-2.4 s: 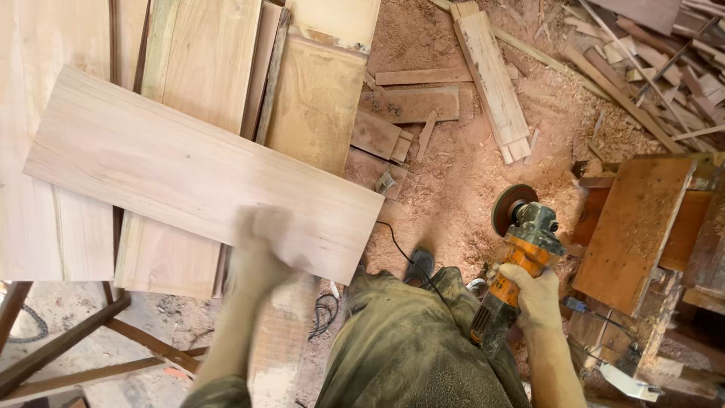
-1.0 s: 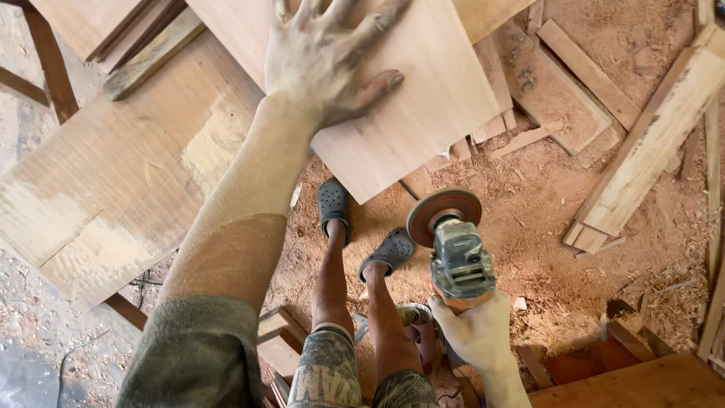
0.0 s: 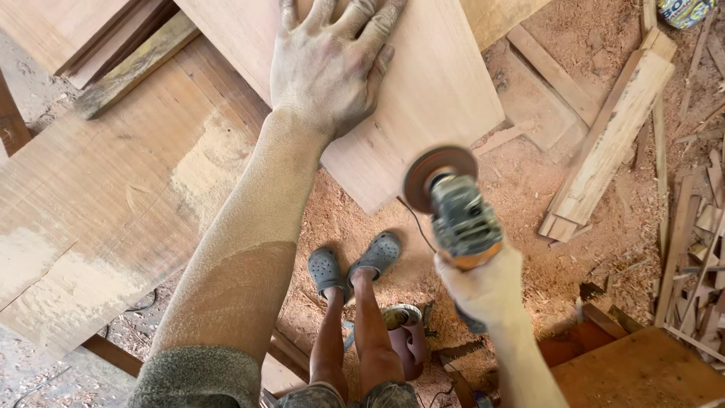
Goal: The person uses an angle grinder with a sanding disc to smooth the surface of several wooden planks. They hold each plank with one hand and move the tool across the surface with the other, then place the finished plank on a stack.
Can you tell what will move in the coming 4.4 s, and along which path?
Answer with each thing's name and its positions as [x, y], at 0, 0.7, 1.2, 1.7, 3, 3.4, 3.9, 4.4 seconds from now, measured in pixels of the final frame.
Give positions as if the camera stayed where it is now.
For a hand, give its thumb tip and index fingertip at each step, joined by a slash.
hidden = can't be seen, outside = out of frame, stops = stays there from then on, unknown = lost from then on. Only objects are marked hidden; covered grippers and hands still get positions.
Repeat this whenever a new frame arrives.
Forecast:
orange and black angle grinder: [464, 236] [444, 234] [508, 204] [448, 230] [464, 210] [526, 162] [444, 231] [567, 117]
wide pale wooden plank: [334, 57] [335, 59] [331, 51] [323, 42] outside outside outside outside
left hand: [386, 41]/outside [386, 37]/outside [391, 40]/outside [390, 37]/outside [398, 11]/outside stops
right hand: [442, 256]/[453, 232] [425, 258]/[440, 233] [479, 228]/[493, 213] [424, 251]/[440, 222] [449, 233]/[464, 201] [500, 185]/[512, 156] [447, 250]/[463, 218] [529, 139]/[539, 122]

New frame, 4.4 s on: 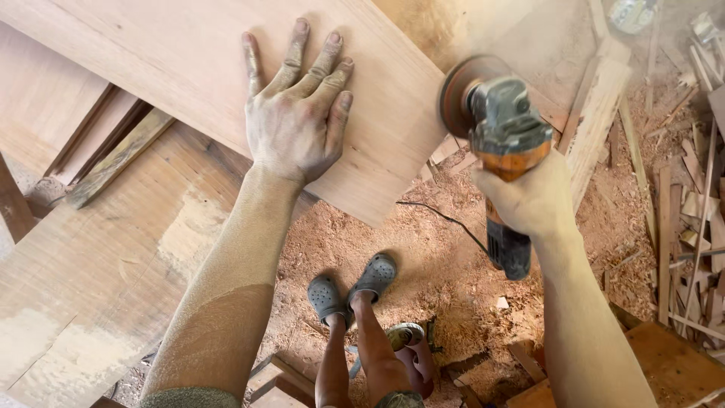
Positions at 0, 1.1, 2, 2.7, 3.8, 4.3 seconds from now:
orange and black angle grinder: [510, 153] [509, 132] [502, 158] [463, 210] [434, 338] [466, 343]
wide pale wooden plank: [238, 74] [232, 52] [248, 56] [273, 53] [251, 99] [372, 15]
left hand: [345, 86]/[347, 64] [338, 85]/[343, 65] [334, 88]/[338, 66] [328, 92]/[329, 68] [292, 242]/[339, 197] [453, 110]/[471, 69]
right hand: [480, 175]/[487, 158] [467, 154]/[477, 130] [467, 182]/[490, 152] [455, 235]/[468, 192] [420, 334]/[423, 323] [445, 346]/[451, 332]

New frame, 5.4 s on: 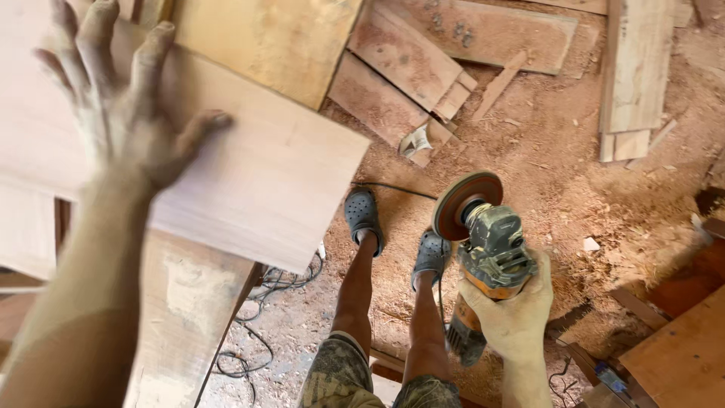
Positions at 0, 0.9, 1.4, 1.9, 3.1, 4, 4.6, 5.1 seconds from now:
orange and black angle grinder: [494, 272] [393, 297] [404, 247] [393, 232] [372, 251] [388, 213] [352, 283] [412, 176]
wide pale wooden plank: [159, 147] [229, 155] [199, 141] [171, 142] [153, 133] [146, 129] [147, 132] [134, 129]
left hand: [239, 119]/[176, 48] [261, 135]/[208, 80] [258, 147]/[217, 83] [253, 147]/[218, 86] [246, 143]/[222, 86] [246, 145]/[222, 88] [241, 143]/[220, 87] [254, 150]/[229, 93]
right hand: [462, 283]/[507, 249] [372, 314]/[405, 257] [382, 264]/[413, 203] [370, 247]/[401, 188] [354, 271]/[386, 207] [365, 232]/[404, 167] [347, 304]/[366, 236] [378, 193]/[421, 132]

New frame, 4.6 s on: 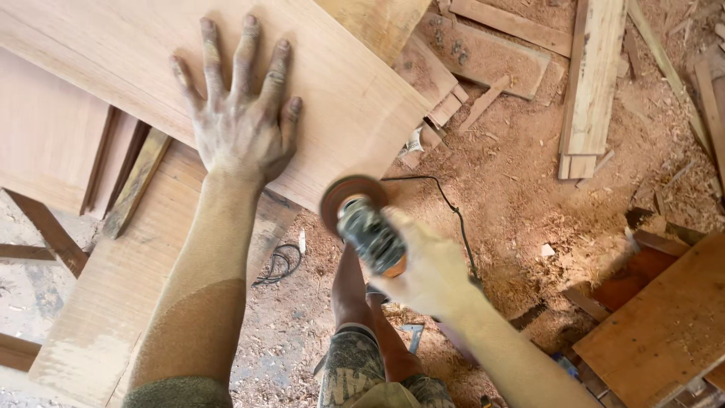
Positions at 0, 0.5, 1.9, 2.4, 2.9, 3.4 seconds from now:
orange and black angle grinder: [379, 247] [458, 142] [388, 225] [390, 224] [423, 158] [403, 207]
wide pale wooden plank: [210, 68] [187, 60] [214, 52] [234, 58] [223, 54] [226, 65]
left hand: [301, 94]/[287, 39] [309, 105]/[291, 48] [295, 98]/[287, 49] [286, 101]/[277, 54] [277, 99]/[264, 50] [266, 102]/[251, 53]
right hand: [373, 267]/[395, 203] [424, 157]/[471, 104] [373, 250]/[409, 186] [384, 255]/[404, 194] [408, 191]/[445, 140] [392, 226]/[417, 165]

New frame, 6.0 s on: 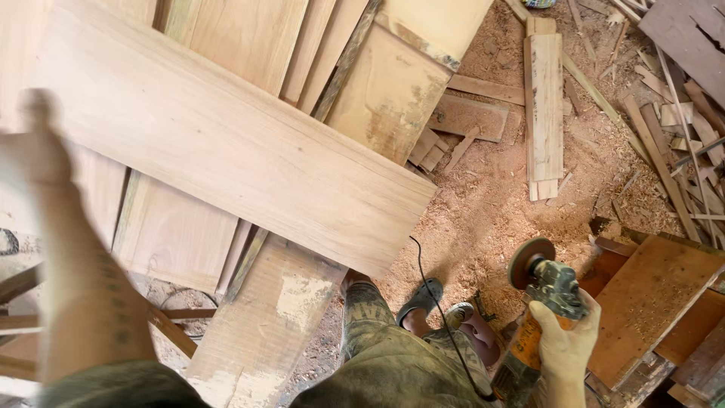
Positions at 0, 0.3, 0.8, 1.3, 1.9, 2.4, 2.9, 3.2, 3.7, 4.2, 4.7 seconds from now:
orange and black angle grinder: [540, 314] [519, 302] [448, 276] [406, 290] [462, 208] [407, 275] [446, 212] [438, 215] [434, 228] [415, 239] [383, 291]
wide pale wooden plank: [227, 142] [227, 142] [295, 182] [318, 200] [291, 189] [300, 186] [289, 191] [280, 185] [284, 171] stops
left hand: [35, 73]/outside [353, 193]/[337, 149] [359, 181]/[347, 145] [351, 172]/[324, 144] [352, 173]/[333, 141] [342, 170]/[332, 143] [345, 172]/[335, 143] [344, 171]/[333, 143] [338, 175]/[328, 149] [331, 175]/[319, 149] [331, 173]/[321, 149]
right hand: [534, 304]/[572, 290] [504, 295]/[543, 269] [430, 287]/[455, 249] [398, 303]/[413, 259] [440, 211]/[469, 180] [393, 290]/[410, 246] [424, 222]/[451, 188] [418, 228]/[442, 192] [417, 242]/[440, 202] [406, 254]/[426, 213] [379, 310]/[388, 257]

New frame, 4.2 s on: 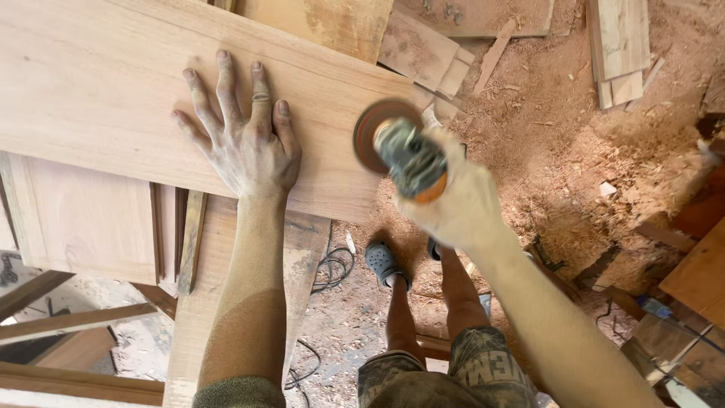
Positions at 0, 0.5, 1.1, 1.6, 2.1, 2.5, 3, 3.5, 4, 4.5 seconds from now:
orange and black angle grinder: [418, 175] [387, 251] [428, 156] [418, 147] [389, 242] [423, 145] [384, 240] [422, 147] [381, 222] [422, 108]
wide pale wooden plank: [193, 102] [194, 100] [183, 99] [178, 95] [199, 108] [193, 109] [188, 112] [188, 111] [177, 102] [168, 96]
left hand: [280, 101]/[260, 69] [277, 97]/[260, 66] [285, 105]/[264, 74] [276, 102]/[255, 70] [265, 101]/[243, 72] [270, 107]/[244, 75] [260, 106]/[233, 71] [259, 109]/[238, 74] [245, 107]/[230, 74] [251, 108]/[239, 76]
right hand: [406, 198]/[429, 134] [386, 276]/[388, 205] [416, 183]/[438, 112] [409, 179]/[435, 111] [381, 265]/[388, 198] [412, 178]/[433, 114] [373, 255]/[384, 193] [412, 176]/[435, 112] [377, 241]/[376, 173] [403, 145]/[430, 78]

